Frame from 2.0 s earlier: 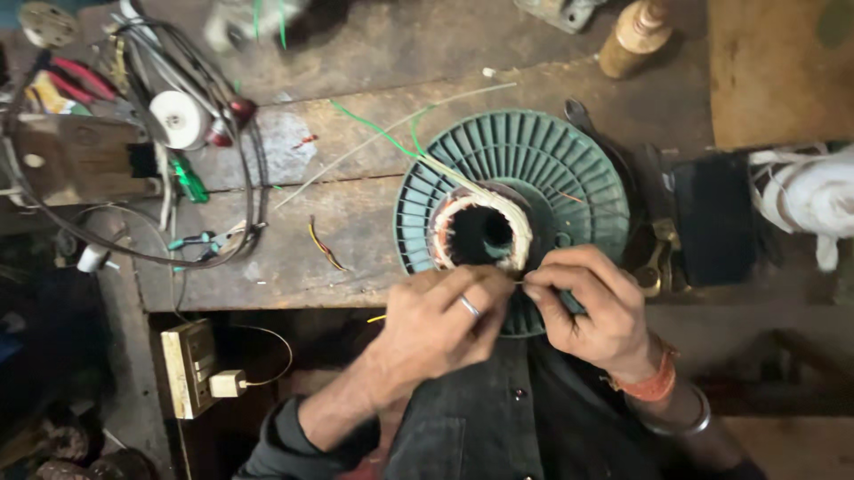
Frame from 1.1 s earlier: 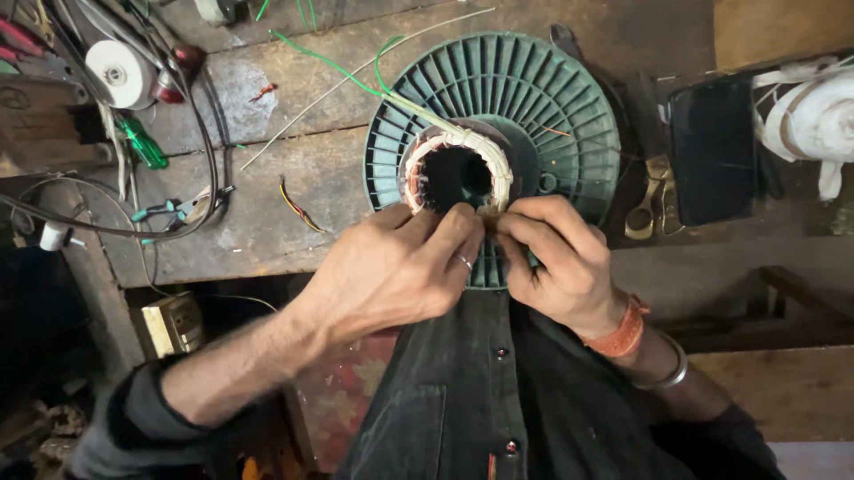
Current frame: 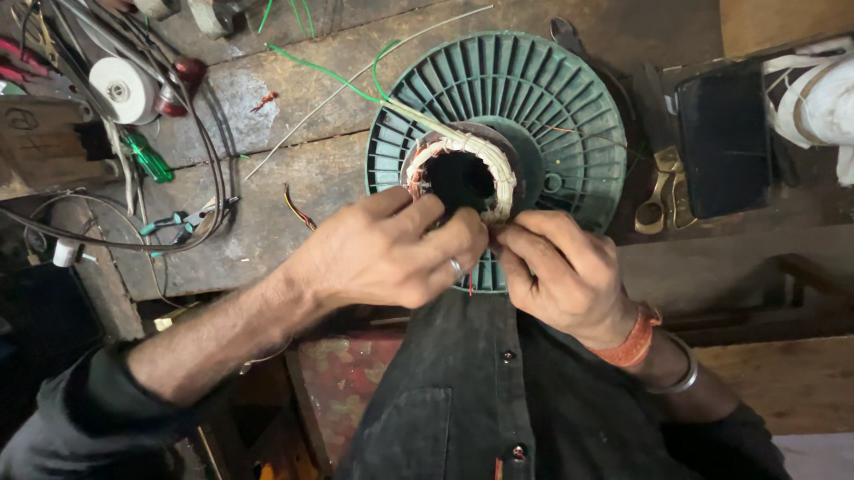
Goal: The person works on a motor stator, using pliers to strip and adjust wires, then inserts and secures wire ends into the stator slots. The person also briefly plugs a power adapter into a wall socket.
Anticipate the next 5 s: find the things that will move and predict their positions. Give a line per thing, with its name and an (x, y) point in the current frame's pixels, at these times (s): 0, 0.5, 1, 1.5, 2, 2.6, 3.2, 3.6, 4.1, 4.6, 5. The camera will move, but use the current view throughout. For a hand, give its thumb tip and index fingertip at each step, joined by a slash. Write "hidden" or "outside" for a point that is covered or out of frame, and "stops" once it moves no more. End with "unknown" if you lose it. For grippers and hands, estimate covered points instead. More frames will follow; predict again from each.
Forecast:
white binding thread: (488, 229) (493, 231) (490, 229) (486, 233) (483, 230) (486, 232) (488, 236) (495, 242) (479, 226) (471, 224) (472, 222)
left hand: (439, 260)/(461, 235) (477, 238)/(479, 221) (476, 244)/(471, 224) (473, 237)/(471, 222) (467, 238)/(465, 220) (467, 249)/(464, 229) (471, 243)/(466, 223) (479, 256)/(472, 238) (469, 254)/(465, 235) (462, 250)/(459, 228) (440, 252)/(439, 214)
right hand: (505, 235)/(505, 227) (499, 235)/(508, 225) (498, 235)/(507, 228) (493, 242)/(503, 228) (495, 240)/(497, 229) (500, 241)/(504, 227) (506, 248)/(503, 233) (508, 265)/(509, 248) (491, 237)/(495, 224) (486, 221)/(492, 206) (504, 231)/(508, 212)

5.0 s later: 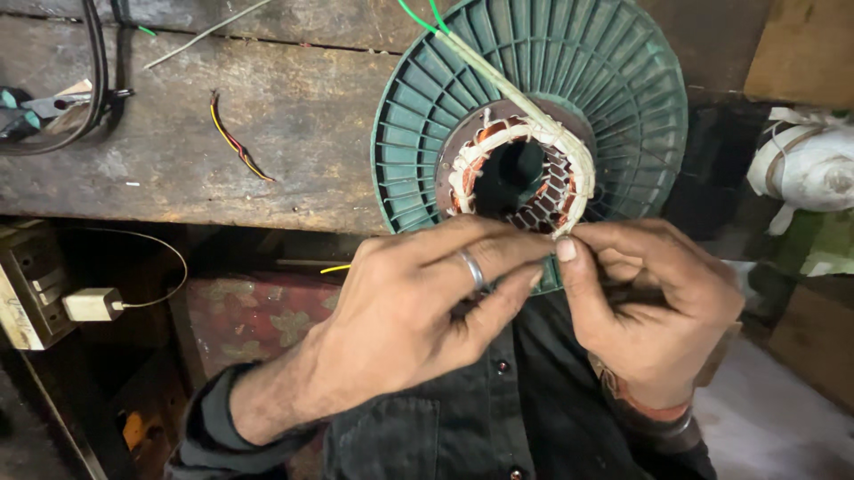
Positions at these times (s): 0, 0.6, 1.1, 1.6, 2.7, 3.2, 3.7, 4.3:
white binding thread: (556, 237) (562, 241) (566, 244) hidden hidden hidden hidden (557, 255)
left hand: (525, 279)/(548, 237) (525, 284)/(591, 210) (544, 291)/(545, 257) (534, 287)/(547, 241) (528, 289)/(543, 251) (548, 292)/(553, 256) (548, 285)/(555, 246) (537, 279)/(550, 247)
right hand: (571, 243)/(588, 226) (570, 249)/(591, 233) (567, 247)/(586, 234) (565, 253)/(587, 240) (570, 258)/(584, 242) (564, 272)/(577, 253) (561, 258)/(578, 242) (564, 253)/(577, 236)

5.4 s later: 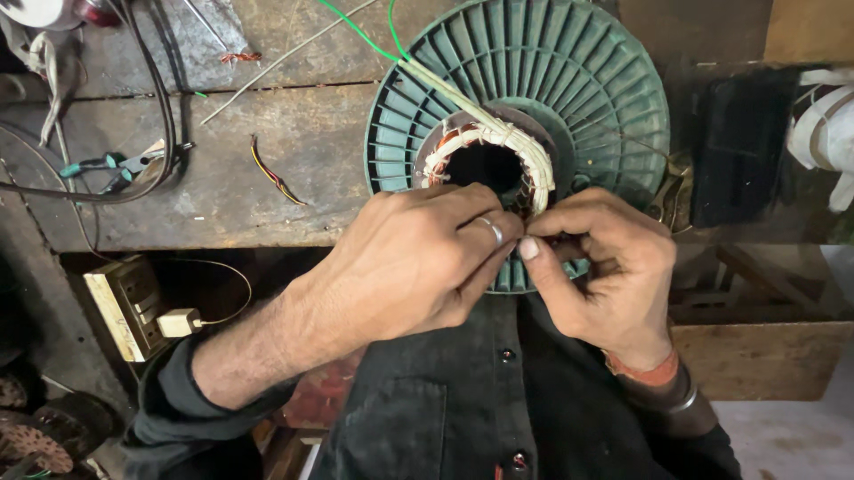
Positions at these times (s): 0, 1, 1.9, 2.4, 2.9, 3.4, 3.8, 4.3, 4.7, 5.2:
white binding thread: hidden (523, 236) (518, 244) (515, 241) (515, 245) (534, 247) (534, 248) (526, 234) (515, 235) (528, 219)
left hand: (505, 257)/(511, 230) (505, 263)/(506, 217) (498, 245)/(504, 221) (492, 241)/(499, 217) (493, 231)/(493, 211) (505, 231)/(499, 217) (510, 260)/(501, 206) (511, 240)/(510, 228) (508, 227)/(504, 221) (518, 230)/(513, 219)
right hand: (531, 238)/(539, 226) (531, 241)/(536, 225) (529, 240)/(539, 232) (530, 244)/(542, 243) (523, 256)/(531, 245) (556, 252)/(557, 250) (532, 243)/(548, 223) (539, 219)/(551, 216) (525, 238)/(533, 241) (602, 267)/(613, 269)

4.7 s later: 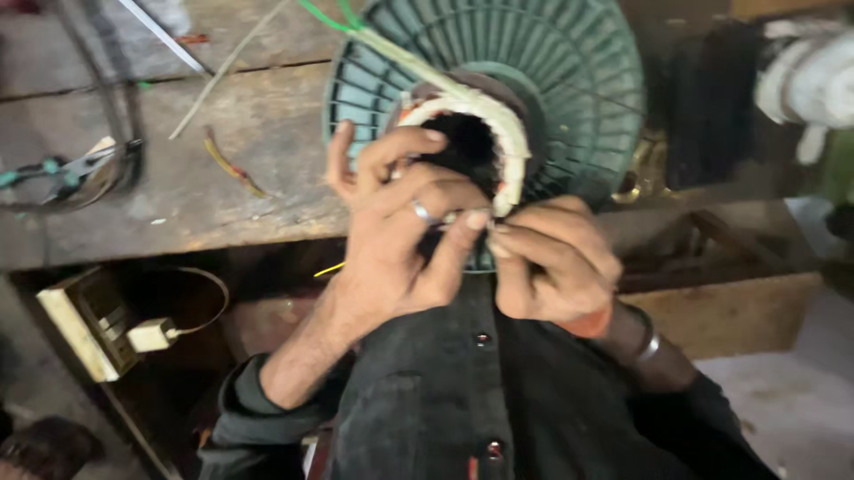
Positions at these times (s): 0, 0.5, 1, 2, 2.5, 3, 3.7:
dark metal cutting pliers: hidden hidden outside (633, 269) (509, 266) (505, 246) (723, 97)
white binding thread: (491, 224) (503, 207) (493, 205) (491, 202) (493, 198) hidden hidden
left hand: (483, 216)/(479, 210) (494, 219)/(487, 207) (479, 217)/(480, 206) (471, 209)/(455, 193) (473, 208)/(450, 190) (477, 203)/(439, 212) (259, 147)/(176, 95)
right hand: (503, 226)/(509, 228) (581, 250)/(592, 251) (651, 75)/(641, 40) (689, 364)/(606, 333) (573, 359)/(478, 300) (516, 311)/(505, 307) (690, 146)/(691, 127)

